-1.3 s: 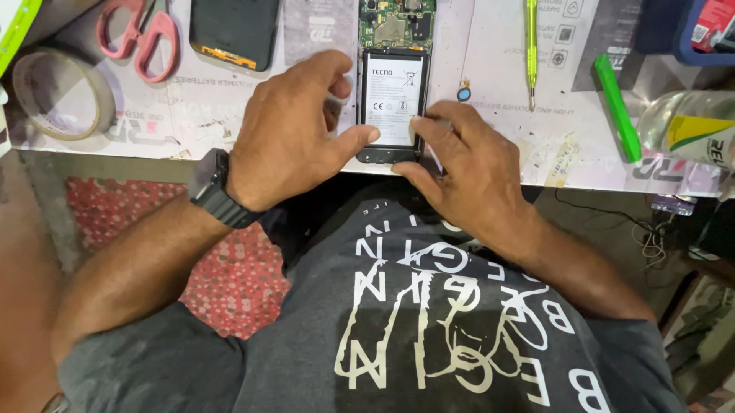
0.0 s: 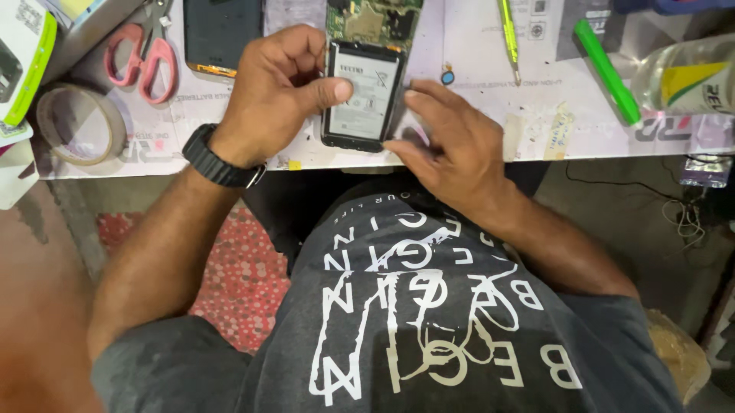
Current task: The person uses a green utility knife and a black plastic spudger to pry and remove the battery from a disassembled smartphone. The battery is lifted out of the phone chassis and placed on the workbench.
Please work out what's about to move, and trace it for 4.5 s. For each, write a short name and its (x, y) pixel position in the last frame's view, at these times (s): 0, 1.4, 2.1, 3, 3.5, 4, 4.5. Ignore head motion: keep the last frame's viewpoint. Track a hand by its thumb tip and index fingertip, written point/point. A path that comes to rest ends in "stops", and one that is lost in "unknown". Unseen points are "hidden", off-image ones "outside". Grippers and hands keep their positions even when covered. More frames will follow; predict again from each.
disassembled smartphone with Tecno battery: (367, 63) (408, 60) (395, 62) (355, 72) (375, 84) stops
green utility knife: (606, 71) (606, 71) (606, 71) (600, 72) (588, 74) (489, 68) (526, 69)
left hand: (354, 89)/(340, 73) (392, 103)/(376, 72) (383, 89)/(362, 70) (353, 68)/(371, 52) (359, 83)/(368, 65) (354, 86)/(359, 63) (359, 91)/(365, 65)
right hand: (384, 139)/(409, 95) (442, 127)/(417, 45) (431, 99)/(395, 75) (617, 81)/(642, 53) (574, 96)/(587, 89) (499, 106)/(489, 68) (534, 106)/(518, 91)

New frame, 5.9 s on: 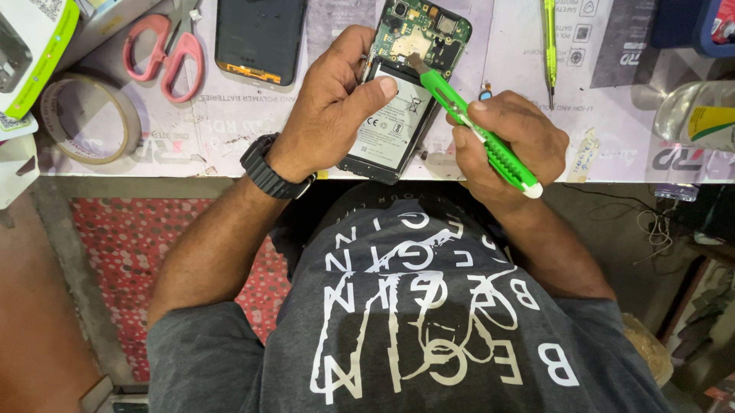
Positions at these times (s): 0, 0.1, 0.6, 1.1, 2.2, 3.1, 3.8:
green utility knife: (477, 130) (476, 130) (519, 125) (520, 125) (545, 120) (536, 137) (526, 132)
left hand: (392, 85)/(397, 60) (391, 85)/(397, 60) (390, 85)/(396, 57) (387, 84)/(394, 55) (398, 107)/(400, 80) (394, 107)/(395, 82) (388, 113)/(397, 75)
right hand: (457, 126)/(479, 106) (456, 124)/(477, 104) (506, 135)/(522, 107) (500, 129)/(511, 108) (523, 133)/(533, 104) (513, 153)/(520, 132) (506, 139)/(513, 111)

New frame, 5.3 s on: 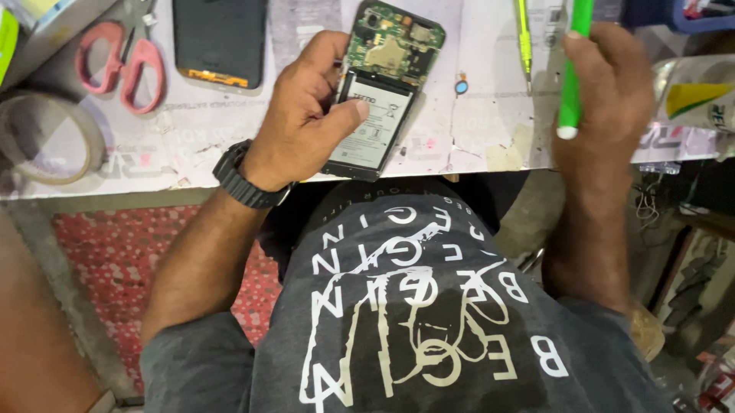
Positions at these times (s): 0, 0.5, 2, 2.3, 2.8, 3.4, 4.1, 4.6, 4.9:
green utility knife: (575, 63) (548, 39) (536, 50) stops
left hand: (362, 105)/(370, 52) (362, 104)/(372, 56) (360, 107)/(368, 59) (361, 105)/(365, 65) (363, 106)/(367, 61) (351, 99)/(353, 47) (344, 89)/(344, 90) (340, 98)/(365, 55) (334, 104)/(367, 48)
right hand: (571, 62)/(570, 33) (513, 83)/(521, 68) (398, 109)/(403, 97) (409, 102)/(423, 82) (416, 86)/(424, 84) (435, 94)/(444, 90) stops

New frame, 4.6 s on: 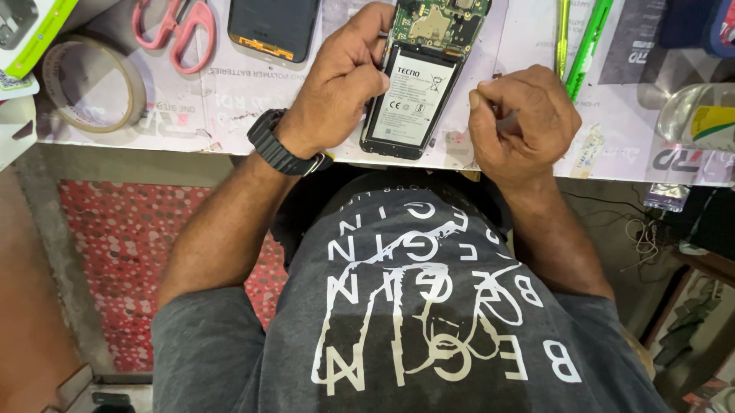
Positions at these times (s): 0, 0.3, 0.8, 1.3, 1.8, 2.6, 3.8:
disassembled smartphone with Tecno battery: (423, 69) (424, 70) (421, 65) (418, 70) (422, 68) (407, 64) (419, 33)
left hand: (385, 81)/(417, 41) (378, 86)/(420, 35) (381, 80)/(418, 16) (388, 74)/(388, 85) (409, 70)/(418, 21) outside/(439, 31) outside/(461, 17)
right hand: (476, 89)/(488, 87) (476, 90)/(486, 88) (475, 90)/(484, 88) (475, 89)/(488, 87) (535, 81)/(544, 80) (577, 70)/(588, 78) (554, 66)/(576, 52)

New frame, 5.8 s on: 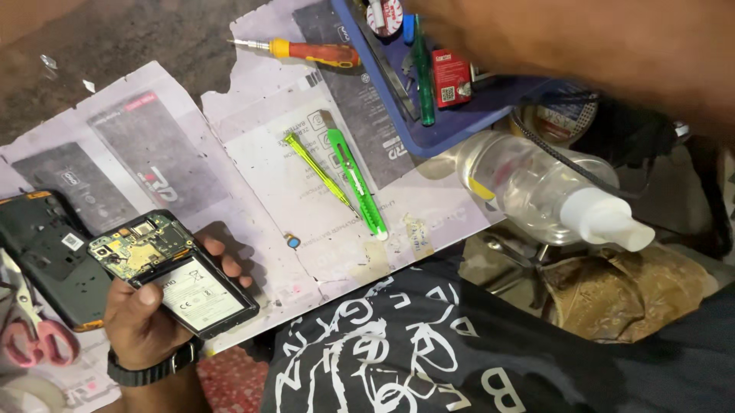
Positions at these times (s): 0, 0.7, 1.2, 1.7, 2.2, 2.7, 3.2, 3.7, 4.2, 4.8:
disassembled smartphone with Tecno battery: (172, 273) (174, 291) (166, 294) (165, 291) (177, 253) (197, 276) (193, 287) (194, 290) (178, 293) (186, 298)
black plastic spudger: hidden (370, 52) (370, 52) hidden hidden hidden (262, 340) (265, 353) (274, 330) (299, 320)
left hand: (148, 290)/(186, 246) (153, 304)/(188, 253) (142, 303)/(182, 254) (147, 298)/(182, 248) (158, 264)/(197, 214) (130, 261)/(200, 234) (117, 274)/(179, 248) (123, 278)/(185, 255) (105, 286)/(177, 255) (143, 291)/(177, 257)
right hand: (408, 38)/(412, 18) (404, 25)/(411, 1) (403, 15)/outside outside (369, 64)/(377, 32) (319, 304)/(308, 272) (269, 315)/(259, 299) (269, 321)/(261, 310) (288, 311)/(256, 260) (303, 295)/(289, 283)

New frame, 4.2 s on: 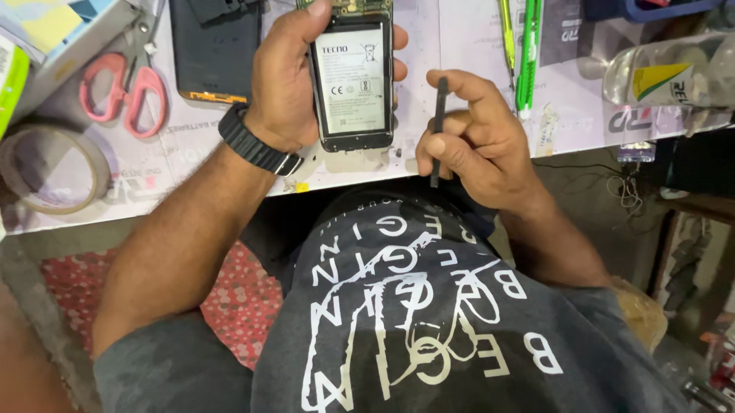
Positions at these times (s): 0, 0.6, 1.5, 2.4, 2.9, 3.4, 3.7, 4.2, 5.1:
disassembled smartphone with Tecno battery: (353, 60) (358, 68) (370, 74) (364, 71) stops
black plastic spudger: (439, 132) (478, 128) (444, 134) (463, 112) (460, 111) (463, 111) (457, 113) (467, 98) (464, 88)
left hand: outside/(384, 21) (345, 27)/(384, 22) (332, 10)/(391, 31) outside/(387, 33) outside/(387, 25) outside/(388, 28) outside/(382, 30) outside/(386, 34) outside/(389, 31)
right hand: (436, 135)/(438, 74) (464, 124)/(455, 110) (420, 123)/(425, 113) (436, 108)/(435, 102) (432, 101)/(432, 103) (431, 103)/(431, 96) (427, 103)/(429, 98) (440, 94)/(438, 93) (443, 87)/(438, 86)

